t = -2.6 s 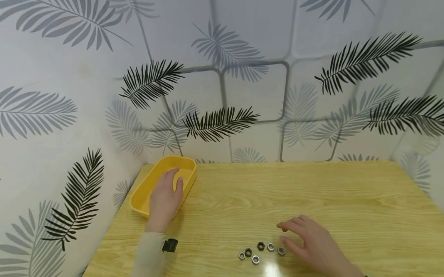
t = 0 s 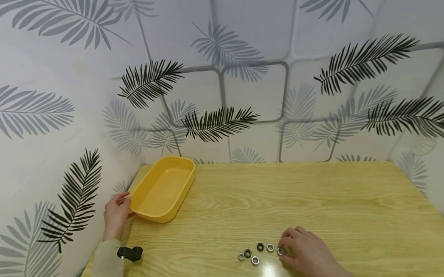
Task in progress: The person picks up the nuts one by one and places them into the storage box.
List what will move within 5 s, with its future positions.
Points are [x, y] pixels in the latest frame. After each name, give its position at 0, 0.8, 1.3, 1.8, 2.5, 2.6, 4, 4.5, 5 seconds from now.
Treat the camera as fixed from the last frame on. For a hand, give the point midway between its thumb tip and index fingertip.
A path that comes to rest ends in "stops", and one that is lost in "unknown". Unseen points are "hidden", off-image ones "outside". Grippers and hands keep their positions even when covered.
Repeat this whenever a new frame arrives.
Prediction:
yellow plastic storage box: [163, 189] [164, 189] [171, 190] [187, 191] [214, 190] [216, 190] [245, 185] [249, 186] [249, 186]
silver hex nut: [281, 251] [284, 251] [284, 250] [286, 247] [290, 245] [291, 245] [300, 237] [302, 231] [304, 222]
left hand: [137, 191] [139, 192] [145, 192] [162, 190] [188, 189] [190, 188] [218, 182] stops
right hand: [276, 245] [278, 246] [278, 244] [280, 241] [285, 239] [285, 239] [293, 232] [296, 226] [298, 218]

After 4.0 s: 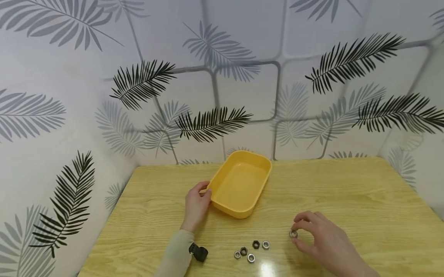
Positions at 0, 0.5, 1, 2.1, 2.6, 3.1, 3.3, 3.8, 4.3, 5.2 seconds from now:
silver hex nut: [293, 234] [295, 228] [297, 219] [288, 200] [280, 193] [271, 188] [270, 186] [264, 183] [259, 179] [253, 177]
right hand: [287, 229] [290, 223] [292, 215] [283, 197] [276, 190] [267, 184] [266, 183] [261, 181] [256, 176] [251, 174]

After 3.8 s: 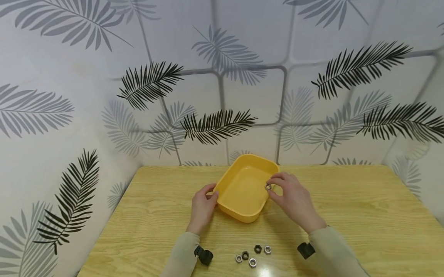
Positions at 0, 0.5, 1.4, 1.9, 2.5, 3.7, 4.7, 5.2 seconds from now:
silver hex nut: [268, 187] [262, 182] [257, 181] [251, 183] [249, 185] hidden [248, 194] [248, 194]
right hand: [265, 184] [260, 179] [255, 177] [250, 179] [247, 182] [246, 182] [252, 190] [252, 197]

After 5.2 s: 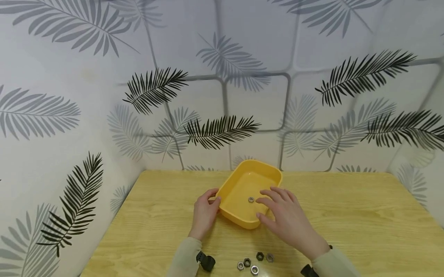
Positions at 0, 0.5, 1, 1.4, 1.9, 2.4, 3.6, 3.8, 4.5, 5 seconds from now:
right hand: [255, 203] [254, 211] [249, 221] [244, 231] [239, 242] [239, 250] [240, 257] stops

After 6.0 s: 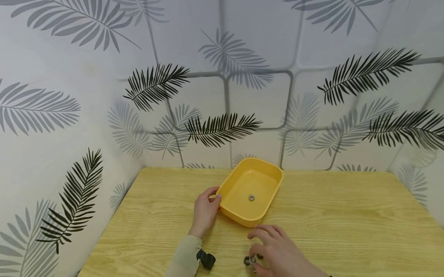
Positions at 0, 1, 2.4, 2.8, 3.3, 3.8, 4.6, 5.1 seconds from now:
small silver hex nut: [253, 260] [266, 228] [269, 200] [268, 193] [266, 185] [264, 183] [256, 181] [254, 181]
right hand: [251, 253] [265, 224] [267, 196] [266, 189] [264, 183] [262, 181] [256, 180] [253, 178]

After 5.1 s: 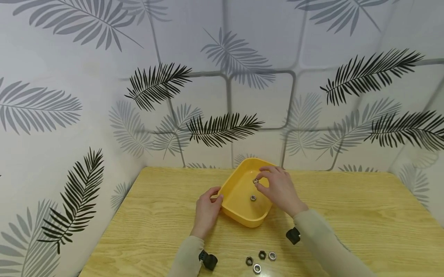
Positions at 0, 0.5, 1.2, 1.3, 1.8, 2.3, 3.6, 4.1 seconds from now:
small silver hex nut: [256, 181] [254, 180] [254, 182] hidden hidden hidden [256, 194] [256, 194]
right hand: [255, 179] [253, 177] [252, 179] [252, 179] [251, 179] [254, 182] [262, 191] [265, 197]

